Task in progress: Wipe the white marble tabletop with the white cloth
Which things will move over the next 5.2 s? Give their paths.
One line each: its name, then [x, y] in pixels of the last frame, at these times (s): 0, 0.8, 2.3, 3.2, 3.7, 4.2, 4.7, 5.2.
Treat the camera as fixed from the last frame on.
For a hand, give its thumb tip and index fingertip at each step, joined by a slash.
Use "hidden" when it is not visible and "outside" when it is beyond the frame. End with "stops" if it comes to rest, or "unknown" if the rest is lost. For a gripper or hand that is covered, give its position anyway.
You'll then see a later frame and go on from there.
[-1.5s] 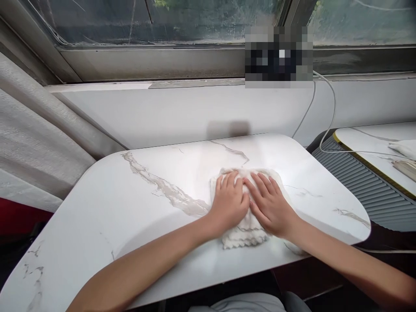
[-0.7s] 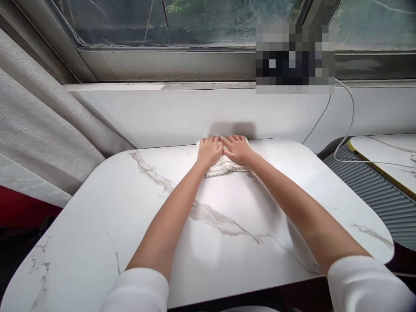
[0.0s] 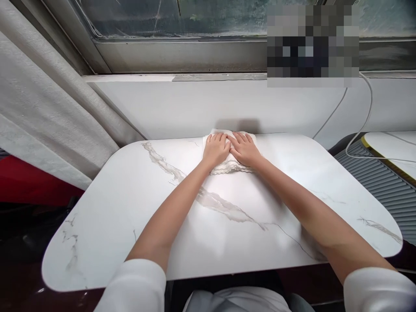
white cloth: [230, 152] [215, 251] [188, 147] [157, 218] [141, 248] [140, 178] [143, 154] [141, 155]
left hand: [228, 141]/[228, 136] [214, 234]/[217, 207] [182, 136]/[187, 134] [151, 207]/[157, 191] [130, 232]/[139, 211] [134, 168]/[138, 160] [139, 147]/[144, 141] [136, 148]/[142, 142]
right hand: [230, 147]/[228, 136] [216, 248]/[208, 211] [186, 139]/[186, 134] [152, 218]/[156, 191] [127, 249]/[132, 214] [135, 174]/[136, 162] [139, 149]/[144, 142] [137, 152]/[142, 142]

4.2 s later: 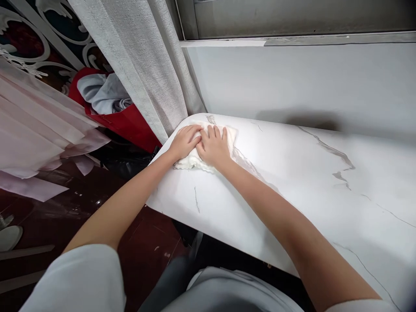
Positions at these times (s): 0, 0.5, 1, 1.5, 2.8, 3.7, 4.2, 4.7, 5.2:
white cloth: [202, 146] [206, 126] [204, 126] [186, 151] [198, 137] [213, 130] [206, 170] [230, 215] [239, 170]
left hand: [200, 136]/[204, 130] [205, 118]/[209, 114] [202, 119]/[207, 114] [185, 142]/[191, 134] [195, 128]/[199, 122] [211, 120]/[215, 117] [202, 160]/[209, 149] [225, 204]/[237, 179] [237, 160]/[242, 149]
right hand: [201, 142]/[202, 131] [206, 120]/[209, 115] [203, 123]/[207, 114] [183, 148]/[190, 134] [195, 133]/[197, 122] [210, 127]/[213, 116] [203, 170]/[206, 152] [228, 219]/[224, 189] [240, 169]/[237, 152]

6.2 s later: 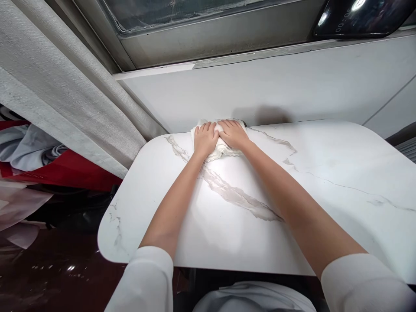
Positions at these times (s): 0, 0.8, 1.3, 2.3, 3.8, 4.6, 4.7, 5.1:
white cloth: [219, 140] [248, 209] [274, 260] [263, 143] [335, 231] [333, 163] [329, 154] [335, 136]
left hand: [216, 131]/[216, 124] [246, 198]/[241, 178] [275, 242]/[266, 210] [261, 131]/[258, 125] [342, 223]/[327, 191] [337, 153]/[328, 139] [334, 145]/[326, 133] [339, 124]/[328, 118]
right hand: [221, 132]/[217, 124] [250, 203]/[243, 179] [278, 248]/[268, 214] [266, 128]/[257, 125] [342, 222]/[331, 191] [340, 150]/[326, 140] [338, 143]/[324, 133] [340, 121]/[325, 116]

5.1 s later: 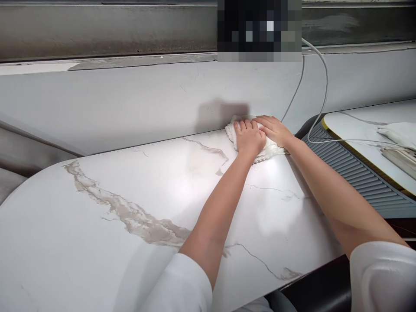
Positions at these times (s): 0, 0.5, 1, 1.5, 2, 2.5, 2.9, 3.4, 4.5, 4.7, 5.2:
white cloth: [259, 139] [270, 146] [304, 194] [321, 238] [313, 231] [254, 163] [237, 142] [236, 142] [256, 261] [248, 256] [212, 176]
left hand: [258, 129]/[252, 123] [271, 140]/[262, 128] [308, 186]/[294, 164] [333, 239]/[316, 202] [325, 228]/[310, 195] [255, 156]/[250, 142] [236, 132]/[235, 125] [236, 137]/[233, 127] [260, 255]/[251, 213] [252, 243]/[242, 204] [205, 162]/[205, 150]
right hand: [259, 126]/[251, 121] [272, 136]/[262, 128] [307, 183]/[293, 163] [329, 234]/[317, 206] [322, 224]/[308, 197] [257, 153]/[248, 141] [239, 131]/[233, 123] [239, 135]/[234, 126] [261, 244]/[251, 214] [251, 241]/[241, 210] [211, 165]/[208, 151]

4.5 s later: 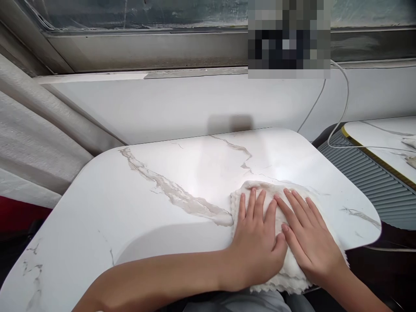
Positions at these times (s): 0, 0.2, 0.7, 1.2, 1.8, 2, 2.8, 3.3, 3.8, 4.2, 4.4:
white cloth: [281, 236] [274, 231] [237, 169] [224, 145] [223, 151] [224, 167] [216, 255] [192, 203] [184, 157] [180, 148] [179, 146]
left hand: [284, 231]/[275, 199] [278, 220]/[267, 191] [233, 155]/[232, 146] [219, 133]/[221, 129] [218, 142]/[219, 135] [219, 156]/[220, 147] [211, 239]/[214, 210] [186, 194]/[186, 178] [177, 149]/[180, 141] [173, 138]/[179, 134] [172, 137]/[179, 133]
right hand: [284, 225]/[277, 196] [276, 221]/[269, 192] [238, 158]/[234, 147] [225, 135]/[221, 129] [225, 144]/[222, 135] [226, 158]/[223, 147] [220, 241]/[211, 210] [192, 194]/[189, 176] [184, 150]/[181, 141] [180, 139]/[180, 135] [179, 137]/[180, 135]

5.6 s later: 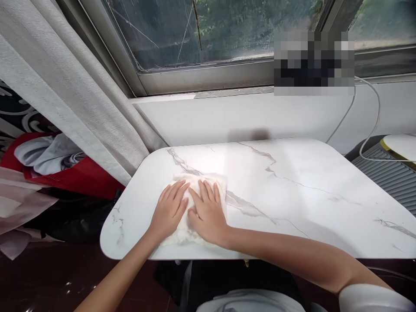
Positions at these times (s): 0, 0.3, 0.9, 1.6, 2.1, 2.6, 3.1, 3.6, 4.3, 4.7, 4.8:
white cloth: [190, 209] [184, 236] [177, 199] [175, 155] [170, 154] [156, 177] [143, 221] [140, 232] [162, 171] [170, 157] [170, 156]
left hand: [185, 198]/[191, 185] [176, 224]/[182, 204] [170, 191]/[174, 180] [171, 148]/[174, 144] [166, 149]/[170, 145] [150, 171]/[156, 164] [134, 213]/[142, 197] [131, 224]/[140, 206] [157, 165]/[160, 158] [165, 152]/[169, 147] [166, 151]/[169, 146]
right hand: [190, 208]/[188, 188] [180, 238]/[177, 208] [174, 194]/[171, 182] [174, 149]/[174, 143] [168, 150]/[170, 144] [150, 176]/[156, 163] [132, 224]/[139, 200] [121, 242]/[131, 212] [159, 166]/[160, 158] [167, 153]/[168, 146] [167, 153]/[168, 146]

